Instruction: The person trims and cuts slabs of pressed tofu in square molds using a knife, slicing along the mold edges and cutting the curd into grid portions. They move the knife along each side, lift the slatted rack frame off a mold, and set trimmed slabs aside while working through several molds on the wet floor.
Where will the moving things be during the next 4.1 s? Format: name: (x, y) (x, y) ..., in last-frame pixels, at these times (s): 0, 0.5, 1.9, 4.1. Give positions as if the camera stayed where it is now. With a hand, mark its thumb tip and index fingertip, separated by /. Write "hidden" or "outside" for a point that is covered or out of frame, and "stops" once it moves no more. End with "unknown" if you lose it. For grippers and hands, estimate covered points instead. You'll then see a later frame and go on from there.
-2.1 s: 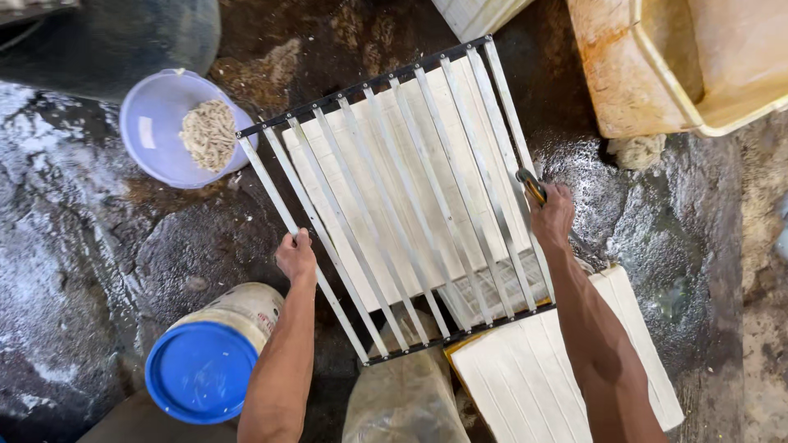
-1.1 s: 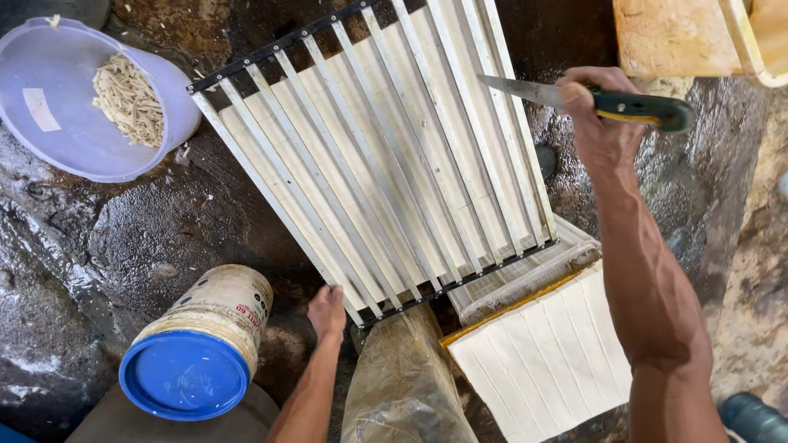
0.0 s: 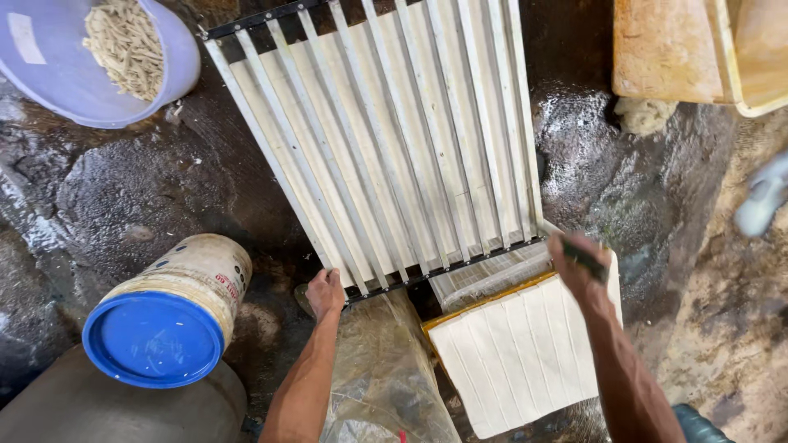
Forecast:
silver slatted cutting frame with black end bars: (388, 141) (387, 143) (404, 132) (424, 123)
knife with dark green and yellow handle: (566, 244) (504, 126) (446, 95) (427, 293)
left hand: (336, 269)/(334, 271) (339, 271)/(336, 275) (345, 266)/(342, 263) (363, 269)/(359, 266)
right hand: (550, 231)/(548, 231) (493, 122)/(494, 115) (432, 96)/(434, 93) (412, 271)/(411, 266)

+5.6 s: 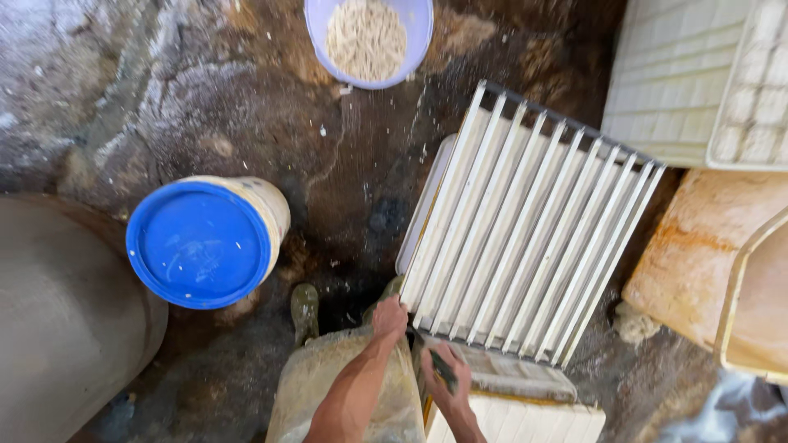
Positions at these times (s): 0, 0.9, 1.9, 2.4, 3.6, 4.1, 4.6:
silver slatted cutting frame with black end bars: (520, 234) (642, 240) outside outside outside outside outside
knife with dark green and yellow handle: (433, 357) (669, 421) outside outside outside outside outside
left hand: (409, 301)/(402, 299) (263, 423)/(334, 372) outside outside unknown
right hand: (429, 352)/(431, 348) (663, 399)/(657, 399) outside outside outside outside outside

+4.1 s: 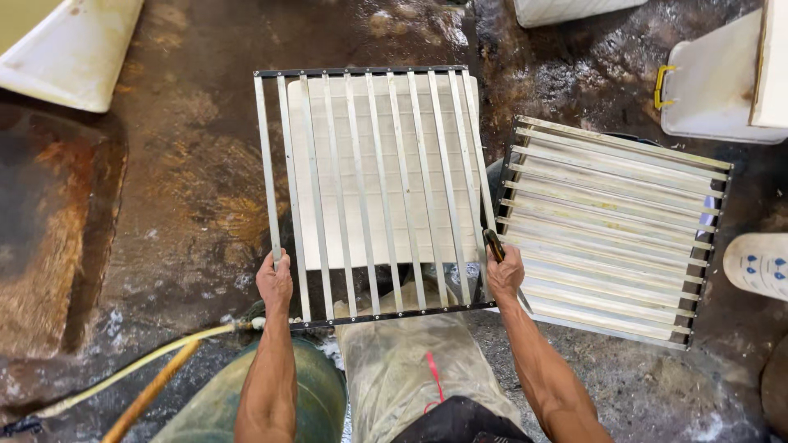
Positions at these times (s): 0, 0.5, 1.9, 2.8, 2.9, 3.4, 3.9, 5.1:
silver slatted cutting frame with black end bars: (376, 197) (375, 176) (372, 179) (387, 181) (383, 184) (385, 186) (383, 181) (396, 186)
knife with dark green and yellow handle: (501, 258) (508, 278) (499, 265) (483, 142) (473, 120) (477, 160) (482, 209) (436, 174)
yellow-stained slatted cutting frame: (609, 231) (609, 231) (616, 249) (615, 235) stops
left hand: (284, 255)/(282, 249) (292, 230)/(291, 231) (293, 243)/(291, 241) (295, 190)/(291, 188) (297, 201)/(291, 201) (299, 232)/(296, 236) (298, 222)/(296, 226) (310, 278)/(308, 277)
right hand: (489, 244)/(496, 248) (504, 265)/(510, 264) (491, 258)/(495, 263) (475, 143)/(484, 133) (467, 119)/(472, 108) (471, 161)/(474, 150) (475, 207)/(473, 205) (426, 170)/(429, 157)

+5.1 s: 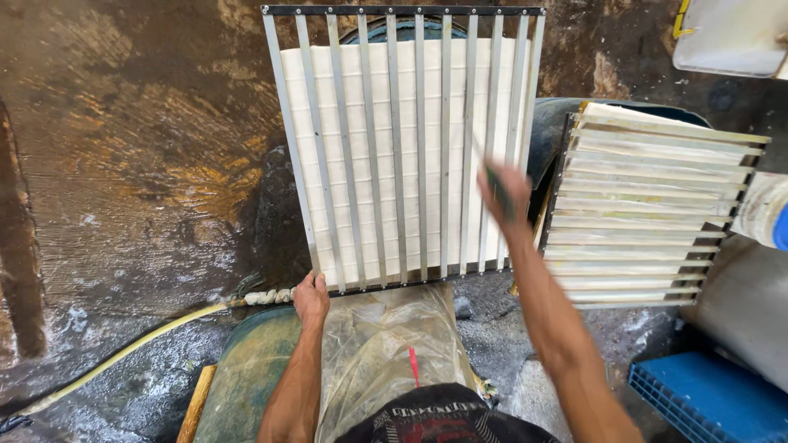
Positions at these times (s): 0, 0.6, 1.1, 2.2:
silver slatted cutting frame with black end bars: (406, 154) (411, 151) (418, 147) (424, 144)
knife with dark green and yellow handle: (489, 175) (462, 100) (454, 110) (441, 309)
left hand: (321, 273)/(316, 268) (326, 274)/(316, 266) (330, 276)/(323, 264) (338, 273)/(331, 262)
right hand: (475, 168)/(479, 152) (450, 97)/(450, 90) (439, 106)/(438, 103) (416, 306)/(417, 298)

